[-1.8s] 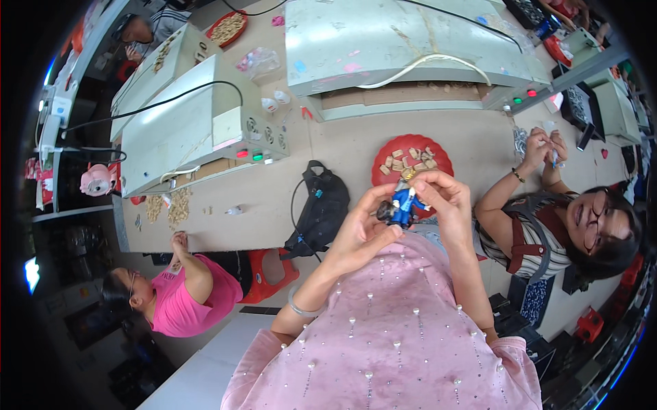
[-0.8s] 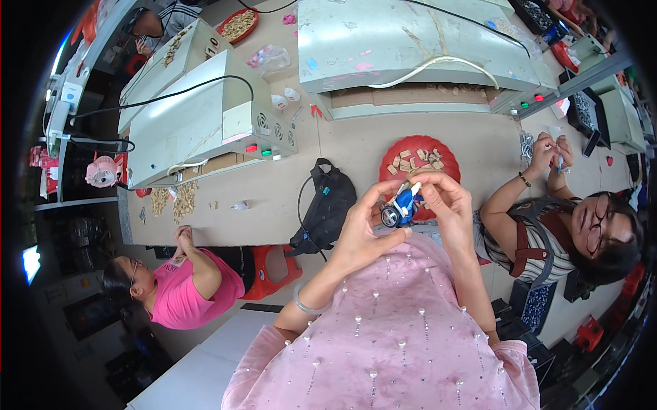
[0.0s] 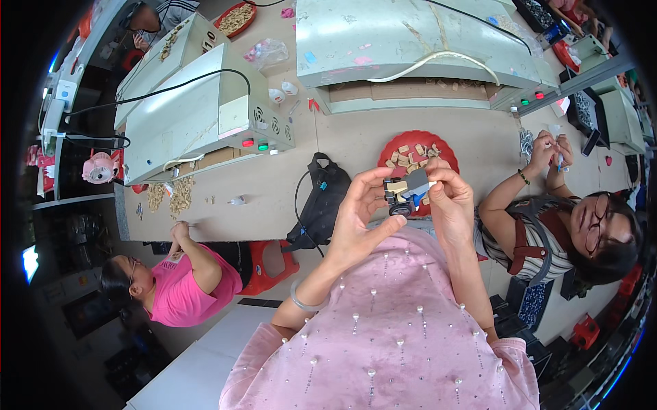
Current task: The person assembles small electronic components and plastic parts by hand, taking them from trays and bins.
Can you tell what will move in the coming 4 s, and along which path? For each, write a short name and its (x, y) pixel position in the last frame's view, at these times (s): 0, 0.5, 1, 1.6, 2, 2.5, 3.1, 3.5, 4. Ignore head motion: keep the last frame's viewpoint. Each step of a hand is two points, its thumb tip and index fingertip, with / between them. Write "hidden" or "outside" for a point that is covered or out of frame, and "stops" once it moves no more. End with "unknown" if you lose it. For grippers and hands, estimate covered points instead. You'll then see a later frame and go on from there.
blue toy figure in a wheelchair: (409, 192) (407, 189) (408, 190) (395, 204) (391, 202) (392, 207) (390, 199) (394, 200) (384, 201)
left hand: (405, 222)/(389, 170) (400, 217)/(382, 170) (399, 215)/(384, 171) (395, 205)/(401, 189) (392, 203)/(398, 195) (394, 213)/(401, 193) (393, 207)/(387, 177) (396, 208)/(392, 177) (376, 201)/(379, 174)
right hand: (433, 183)/(429, 177) (433, 181)/(428, 174) (433, 182)/(430, 176) (412, 192)/(409, 180) (416, 184)/(403, 179) (411, 193)/(402, 184) (397, 212)/(399, 188) (396, 205)/(404, 182) (392, 221)/(404, 176)

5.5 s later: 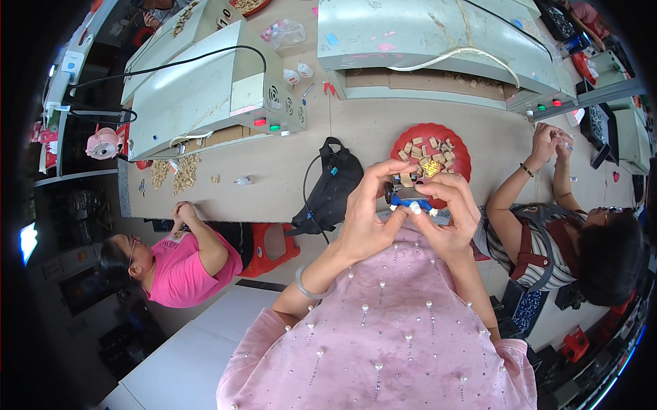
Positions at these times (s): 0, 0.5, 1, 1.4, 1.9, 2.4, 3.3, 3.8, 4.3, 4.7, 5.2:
blue toy figure in a wheelchair: (410, 194) (395, 188) (396, 189) (408, 177) (410, 178) (411, 179) (411, 178) (406, 182) (408, 184) stops
left hand: (405, 206)/(402, 164) (403, 200)/(400, 170) (407, 193)/(402, 180) (410, 197)/(401, 156) (409, 202)/(403, 159) (412, 203)/(404, 160) (413, 206)/(400, 159) (412, 207)/(398, 159) (415, 210)/(401, 161) (417, 211)/(403, 162) (419, 212)/(409, 164)
right hand: (411, 209)/(425, 188) (405, 212)/(432, 171) (422, 195)/(427, 188) (433, 180)/(431, 172) (437, 177)/(436, 171) (438, 177)/(436, 171) (445, 170)/(435, 167) (439, 168)/(430, 167) stops

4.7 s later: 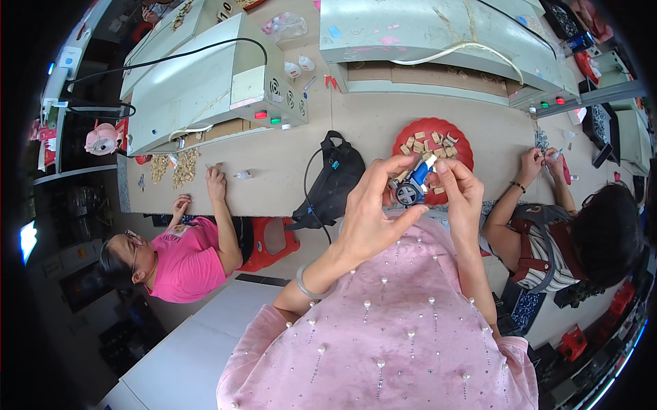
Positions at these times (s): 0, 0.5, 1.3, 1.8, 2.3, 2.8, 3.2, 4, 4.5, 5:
blue toy figure in a wheelchair: (414, 181) (416, 184) (416, 182) (419, 180) (424, 181) (431, 183) (434, 180) (423, 174) stops
left hand: (421, 209)/(408, 159) (422, 210)/(413, 161) (421, 209)/(412, 160) (429, 212)/(413, 158) (429, 212)/(417, 161) (428, 212)/(414, 154) (431, 213)/(414, 155) (414, 195)/(412, 160) stops

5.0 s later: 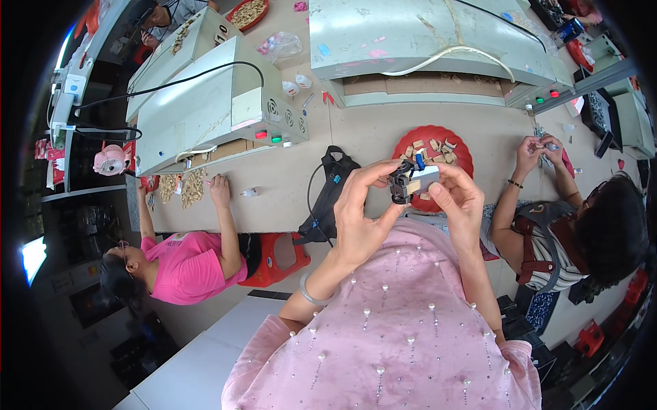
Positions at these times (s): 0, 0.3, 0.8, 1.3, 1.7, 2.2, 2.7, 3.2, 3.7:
blue toy figure in a wheelchair: (412, 181) (409, 186) (415, 194) (411, 192) (409, 191) (411, 192) (388, 173) (397, 159) (390, 182)
left hand: (403, 200)/(391, 166) (406, 208)/(392, 169) (416, 214)/(405, 173) (412, 212)/(399, 171) (413, 209)/(401, 172) (414, 209)/(404, 173) (390, 195)/(374, 159) (373, 168)/(401, 168) (364, 182)/(403, 170)
right hand: (432, 187)/(433, 165) (429, 184)/(421, 169) (426, 182)/(403, 183) (429, 179)/(408, 183) (406, 203)/(385, 197) (409, 202)/(387, 195) (481, 173)/(446, 174) (431, 183)/(428, 154) (403, 212)/(413, 168)

